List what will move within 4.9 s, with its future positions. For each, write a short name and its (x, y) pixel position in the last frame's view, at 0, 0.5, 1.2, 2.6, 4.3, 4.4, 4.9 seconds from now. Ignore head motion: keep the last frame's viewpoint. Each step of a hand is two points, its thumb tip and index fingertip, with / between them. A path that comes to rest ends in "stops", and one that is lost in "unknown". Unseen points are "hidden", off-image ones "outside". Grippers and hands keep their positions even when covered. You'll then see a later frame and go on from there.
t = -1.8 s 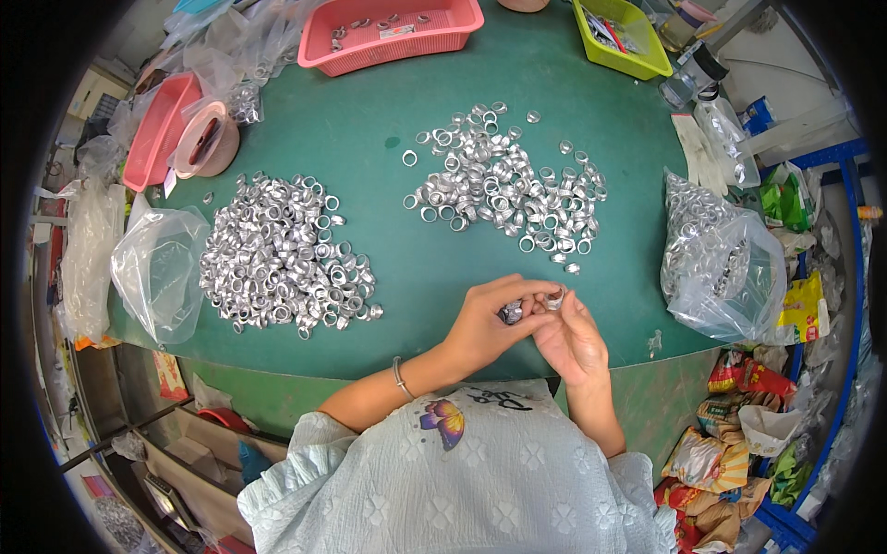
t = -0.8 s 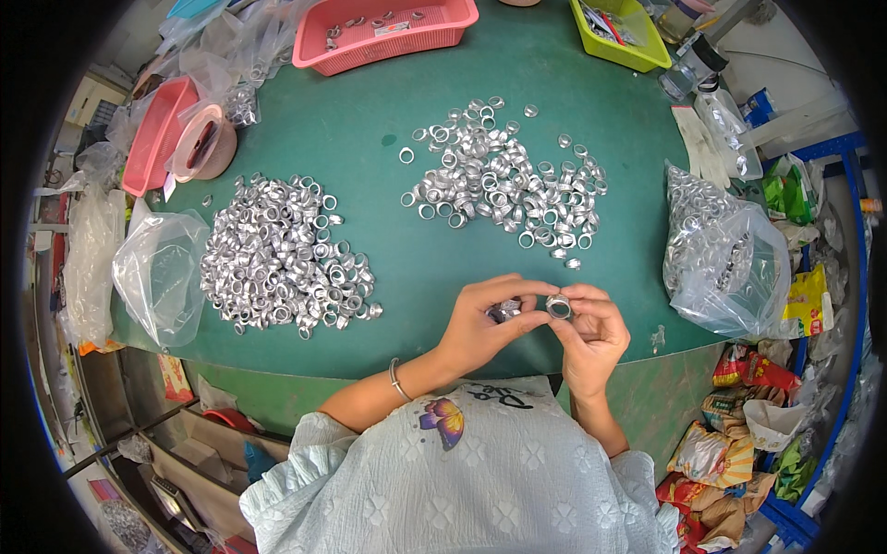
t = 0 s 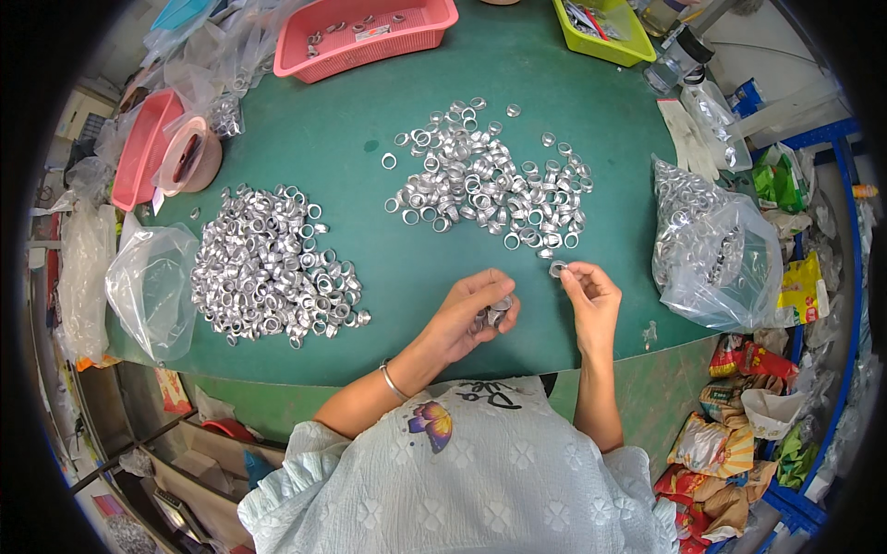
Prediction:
silver ring: (559, 269) (539, 291) hidden hidden hidden hidden hidden
silver ring: hidden hidden hidden hidden (524, 336) (519, 338) (488, 337)
left hand: (505, 281)/(512, 294) (530, 311)/(536, 280) (489, 268)/(513, 277) (347, 253)/(332, 232) (501, 349)/(509, 322) (504, 351)/(512, 322) (487, 333)/(509, 326)
right hand: (562, 274)/(564, 271) (552, 298)/(543, 296) (559, 217)/(579, 178) (529, 264)/(520, 253) (526, 350)/(539, 318) (520, 352)/(536, 322) (552, 294)/(555, 280)

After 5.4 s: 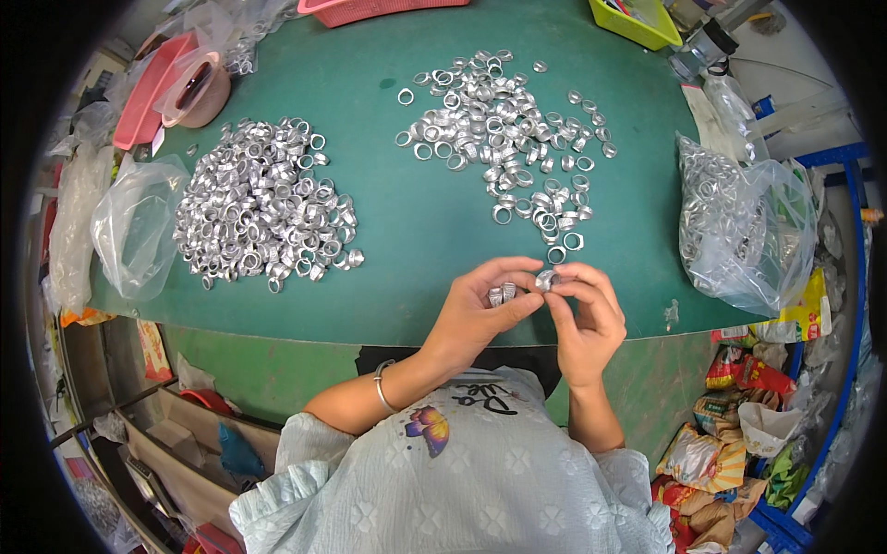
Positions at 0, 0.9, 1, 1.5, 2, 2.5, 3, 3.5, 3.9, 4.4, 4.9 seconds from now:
silver ring: (574, 241) (571, 257) (560, 274) (546, 299) hidden hidden hidden hidden hidden hidden hidden
silver ring: (556, 255) (556, 255) (556, 255) (556, 255) (555, 256) (543, 283) (530, 282) hidden hidden hidden hidden
silver ring: hidden hidden hidden hidden hidden hidden hidden hidden (549, 267) (537, 288) (530, 290)
left hand: (536, 295)/(542, 267) (514, 276)/(533, 271) (526, 282)/(539, 269) (532, 295)/(550, 304) (517, 278)/(531, 297) (528, 292)/(537, 284) (531, 297)/(546, 268) (512, 278)/(529, 271) (523, 273)/(539, 271) (531, 306)/(540, 274) (531, 314)/(533, 283)
right hand: (546, 294)/(555, 285) (563, 273)/(574, 249) (553, 290)/(565, 262) (533, 316)/(544, 281) (558, 265)/(567, 243) (549, 295)/(559, 271) (589, 256)/(592, 235) (586, 243)/(589, 238) (560, 281)/(558, 272) (567, 289)/(591, 253) (575, 293)/(571, 261)

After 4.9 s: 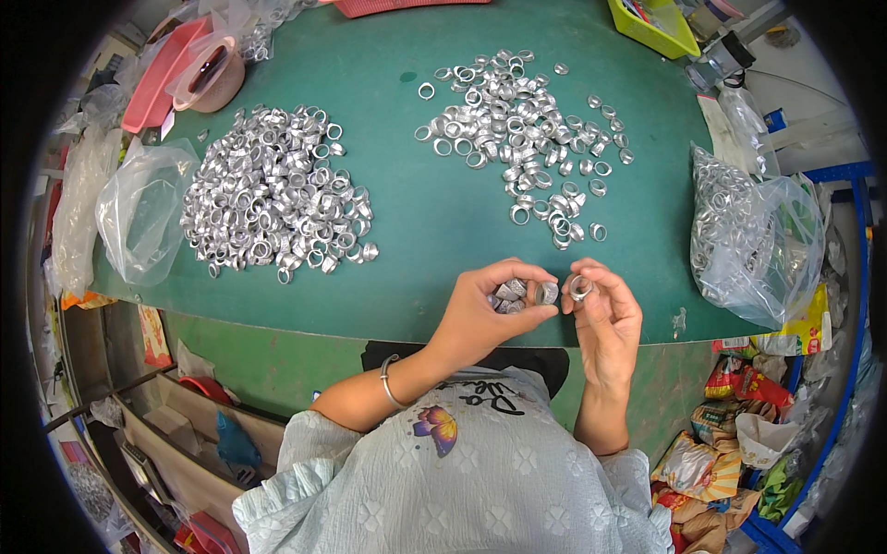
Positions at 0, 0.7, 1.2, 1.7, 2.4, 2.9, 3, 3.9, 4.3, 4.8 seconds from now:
silver ring: (581, 288) (567, 293) (549, 302) hidden hidden hidden hidden hidden hidden hidden
silver ring: (597, 231) (597, 231) (597, 231) (599, 232) (563, 284) (553, 293) (555, 293) hidden hidden hidden
silver ring: hidden hidden hidden hidden hidden hidden hidden (586, 251) (548, 268) hidden
left hand: (546, 315)/(550, 285) (522, 274)/(529, 285) (543, 298)/(557, 292) (516, 271)/(545, 280) (551, 302)/(552, 265) (550, 313)/(554, 271) (550, 313)/(556, 272) (522, 263)/(540, 262) (531, 276)/(542, 275) (541, 296)/(552, 293)
right hand: (590, 297)/(588, 265) (571, 307)/(578, 266) (545, 316)/(582, 264) (598, 243)/(609, 221) (580, 289)/(557, 267) (561, 302)/(555, 278) (556, 304)/(555, 283) (577, 265)/(586, 257) (546, 284)/(554, 268) (554, 304)/(566, 273)

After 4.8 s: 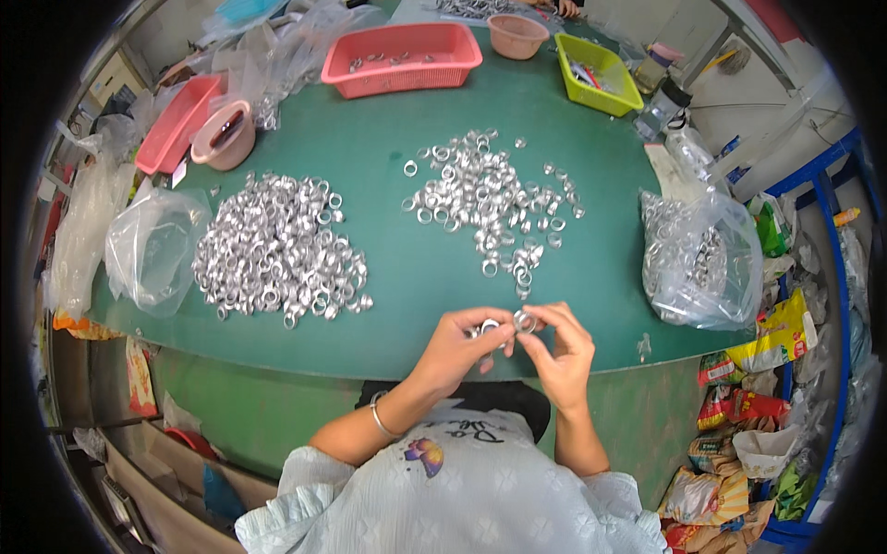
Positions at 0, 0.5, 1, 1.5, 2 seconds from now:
handful of silver rings: (484, 330) (484, 370) (481, 414) (472, 459) (442, 346)
silver ring: (525, 321) (531, 362) (521, 409) (513, 447) (461, 318)
left hand: (508, 329)/(518, 327) (515, 373)/(525, 357) (509, 419)/(527, 392) (494, 461)/(528, 429) (450, 315)/(471, 306)
right hand: (521, 335)/(527, 308) (525, 377)/(537, 355) (516, 419)/(530, 418) (509, 451)/(524, 455) (497, 351)/(498, 341)

